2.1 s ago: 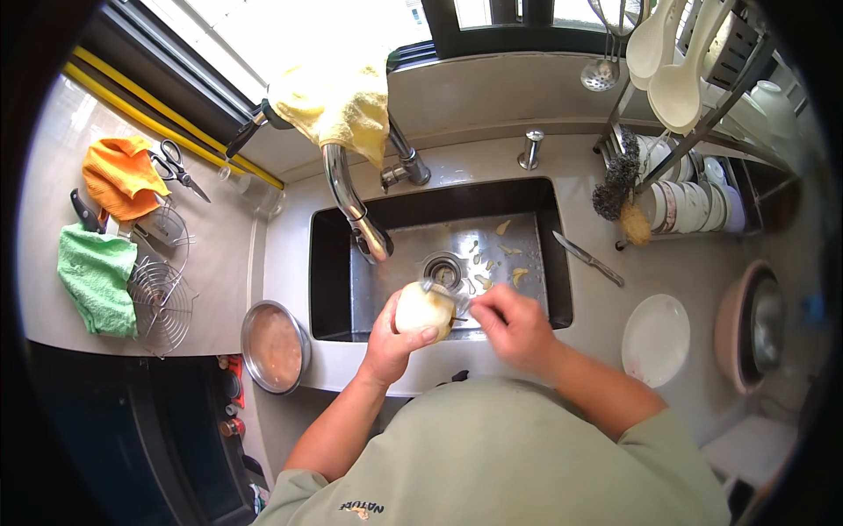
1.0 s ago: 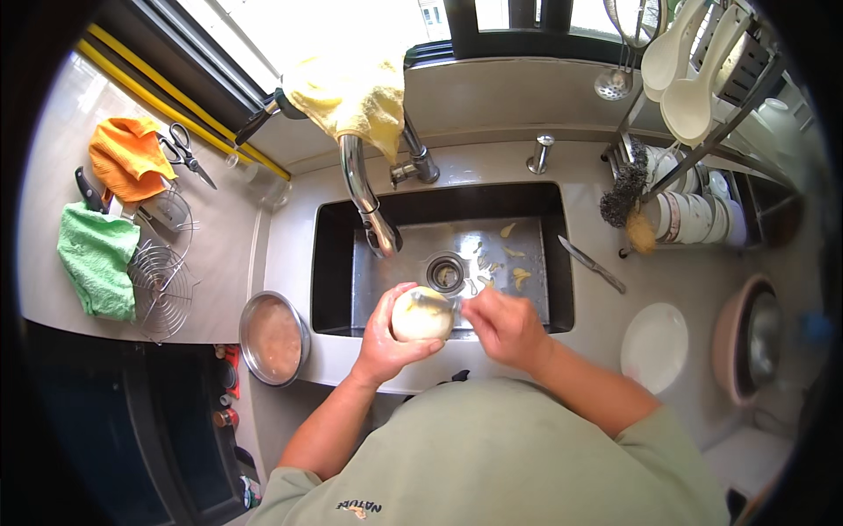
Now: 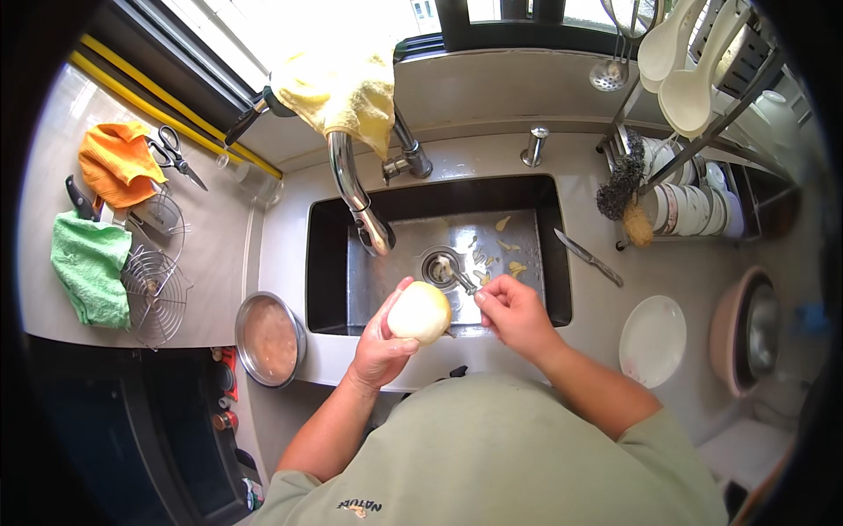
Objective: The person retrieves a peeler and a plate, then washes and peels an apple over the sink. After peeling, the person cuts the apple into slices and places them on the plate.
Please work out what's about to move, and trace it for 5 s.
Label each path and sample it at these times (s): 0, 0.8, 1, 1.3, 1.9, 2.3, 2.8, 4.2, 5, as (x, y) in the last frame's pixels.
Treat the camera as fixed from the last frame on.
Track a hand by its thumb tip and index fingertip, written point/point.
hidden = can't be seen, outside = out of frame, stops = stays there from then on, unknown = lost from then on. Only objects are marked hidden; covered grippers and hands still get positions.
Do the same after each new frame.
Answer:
metal peeler: (468, 284) (464, 287) (450, 298) (470, 284) (452, 308) (453, 314) (454, 294) (451, 312) (448, 298)
left hand: (414, 342)/(413, 282) (424, 335)/(420, 291) (428, 340)/(423, 294) (436, 331)/(411, 280) (436, 338)/(420, 287) (434, 330)/(432, 298) (434, 330)/(431, 297) (411, 312)/(433, 290) (383, 299)/(413, 286)
right hand: (476, 295)/(480, 299) (472, 300)/(478, 301) (464, 303)/(472, 303) (483, 297)/(488, 298) (469, 308)/(474, 307) (469, 315)/(478, 312) (459, 312)/(471, 308) (462, 324)/(468, 319) (456, 310)/(462, 309)

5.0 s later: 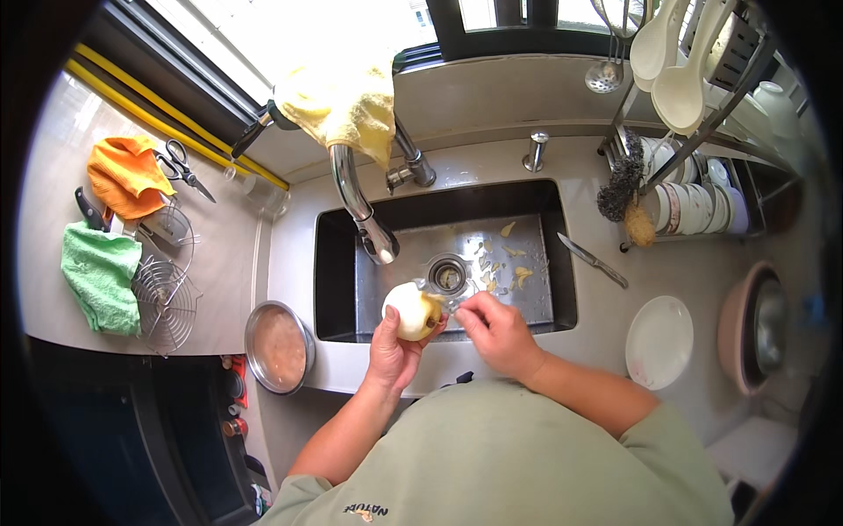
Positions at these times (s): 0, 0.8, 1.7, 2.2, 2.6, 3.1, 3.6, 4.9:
pale yellow apple: (412, 312) (419, 304) (414, 324) (419, 334) (415, 313) (422, 305) (422, 324) (426, 318)
metal peeler: (452, 304) (445, 303) (507, 281) (545, 241) (523, 235) (456, 297) (471, 289) (451, 297)
left hand: (388, 306)/(418, 293) (392, 298)/(422, 284) (389, 327)/(412, 307) (398, 337)/(416, 315) (390, 317)/(419, 295) (405, 313)/(429, 291) (417, 338)/(424, 304) (433, 335)/(411, 289)
right hand: (460, 315)/(466, 315) (455, 312)/(459, 310) (509, 292)/(516, 287) (551, 249)/(556, 241) (532, 247)/(536, 242) (466, 309)/(468, 302) (481, 298)/(485, 300) (448, 318)/(459, 308)

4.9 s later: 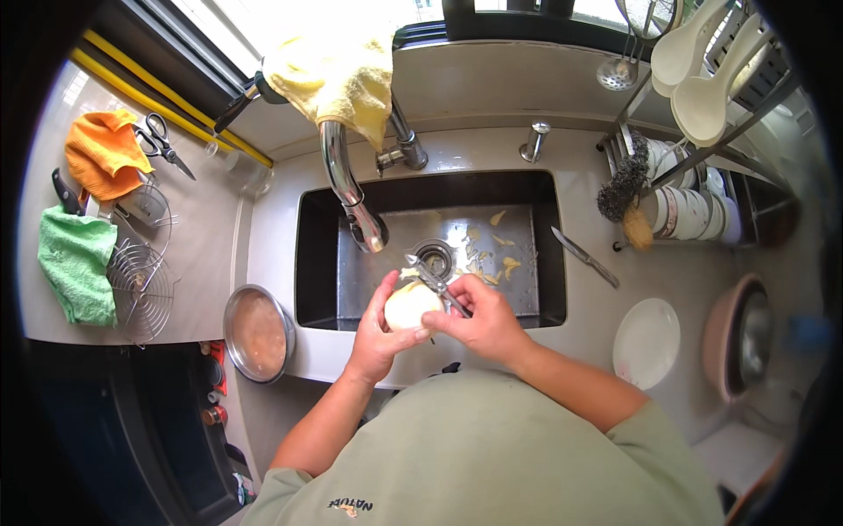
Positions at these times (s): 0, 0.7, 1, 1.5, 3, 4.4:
pale yellow apple: (414, 309) (405, 296) (406, 296) (400, 297) (409, 307) (410, 305)
metal peeler: (441, 288) (444, 294) (433, 306) (430, 298) (440, 301) (475, 276)
left hand: (422, 329)/(398, 277) (377, 293)/(407, 274) (391, 299)/(414, 279) (385, 301)/(411, 278) (396, 317)/(407, 280) (389, 311)/(415, 273)
right hand: (437, 311)/(449, 300) (449, 312)/(456, 305) (444, 314)/(451, 308) (444, 307)/(446, 305) (452, 310)/(458, 310) (477, 289)/(479, 297)

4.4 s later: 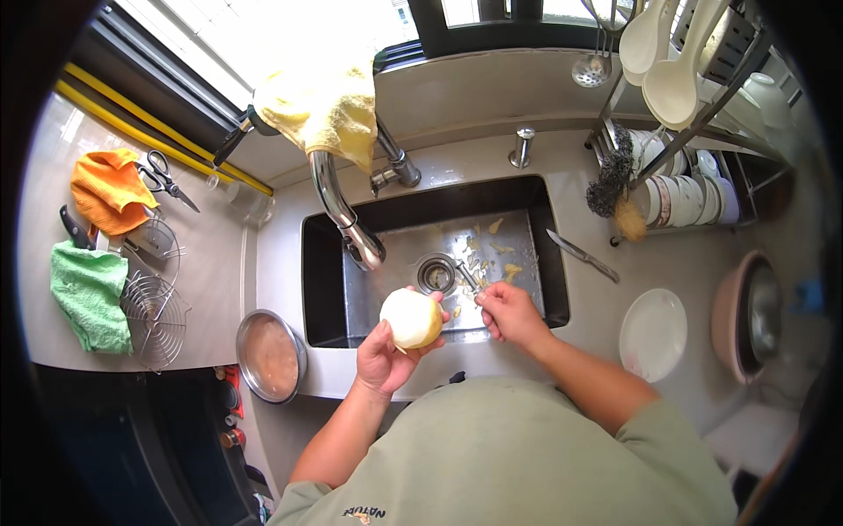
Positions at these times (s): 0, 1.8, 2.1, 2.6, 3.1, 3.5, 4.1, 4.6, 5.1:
pale yellow apple: (411, 318) (403, 320) (406, 336) (408, 336) (400, 332) (411, 323) (420, 306) (412, 322) (416, 323)
metal peeler: (474, 285) (462, 292) (450, 295) (457, 295) (451, 303) (456, 289) (461, 296) (478, 281) (444, 324)
left hand: (391, 325)/(414, 288) (380, 317)/(414, 305) (384, 332)/(420, 312) (390, 336)/(423, 316) (364, 322)/(419, 309) (418, 348)/(403, 292) (423, 318)/(403, 279) (384, 326)/(427, 304) (398, 328)/(428, 305)
right hand: (477, 298)/(479, 306) (469, 301)/(472, 305) (457, 301)/(462, 306) (463, 304)/(470, 308) (460, 307)/(465, 310) (457, 302)/(460, 313) (450, 307)/(452, 316) (474, 295)/(482, 304) (454, 335)/(454, 336)

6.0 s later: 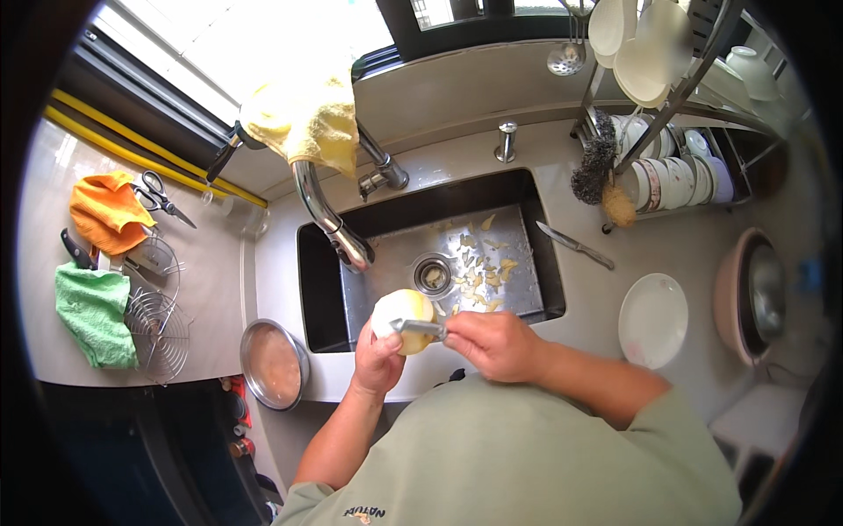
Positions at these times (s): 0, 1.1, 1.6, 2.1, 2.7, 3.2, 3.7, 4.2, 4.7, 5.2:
metal peeler: (435, 329) (462, 307) (467, 295) (481, 286) (473, 290) (471, 282) (463, 283) (468, 282) (434, 327) (457, 310)
left hand: (396, 339)/(408, 299) (425, 366)/(406, 302) (420, 362)/(404, 294) (416, 337)/(403, 291) (406, 354)/(399, 300) (392, 343)/(404, 297) (392, 328)/(409, 294) (364, 312)/(411, 291) (401, 332)/(414, 301) (393, 333)/(393, 290)
right hand: (451, 341)/(451, 333) (474, 320)/(474, 319) (478, 304)/(480, 312) (487, 290)/(492, 292) (477, 300)/(480, 303) (476, 292)/(478, 297) (467, 293)/(473, 296) (473, 296)/(475, 299) (447, 339)/(450, 336) (462, 317)/(464, 317)

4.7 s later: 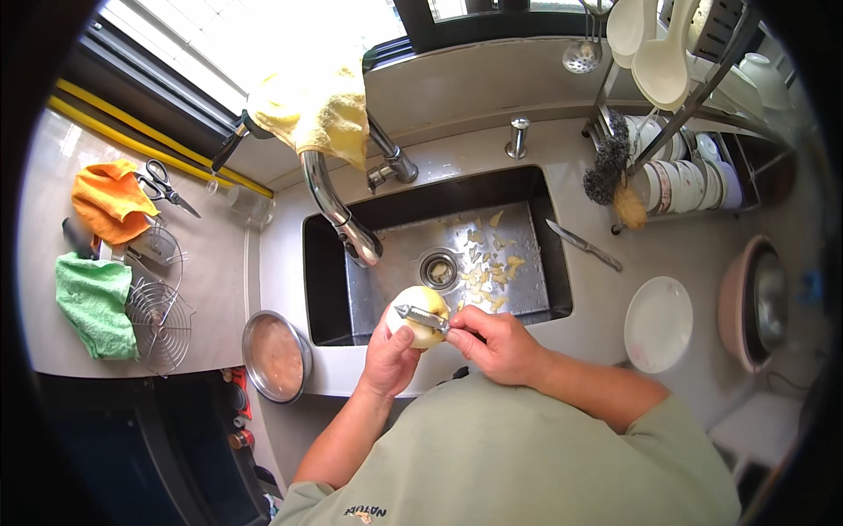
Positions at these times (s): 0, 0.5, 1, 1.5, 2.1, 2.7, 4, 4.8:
pale yellow apple: (418, 317) (401, 313) (406, 316) (398, 319) (407, 327) (408, 330) (410, 311) (409, 341)
metal peeler: (440, 325) (464, 307) (440, 321) (457, 298) (441, 310) (468, 287) (444, 321) (459, 298)
left hand: (406, 329)/(420, 297) (399, 330)/(399, 285) (416, 338)/(394, 286) (397, 340)/(397, 286) (411, 352)/(410, 292) (404, 352)/(419, 300) (370, 296)/(422, 291) (370, 315)/(432, 324)
right hand: (453, 337)/(456, 334) (468, 314)/(470, 315) (451, 330)/(454, 326) (466, 310)/(469, 310) (455, 317)/(460, 319) (475, 294)/(483, 294) (456, 334)/(460, 329) (472, 304)/(479, 301)

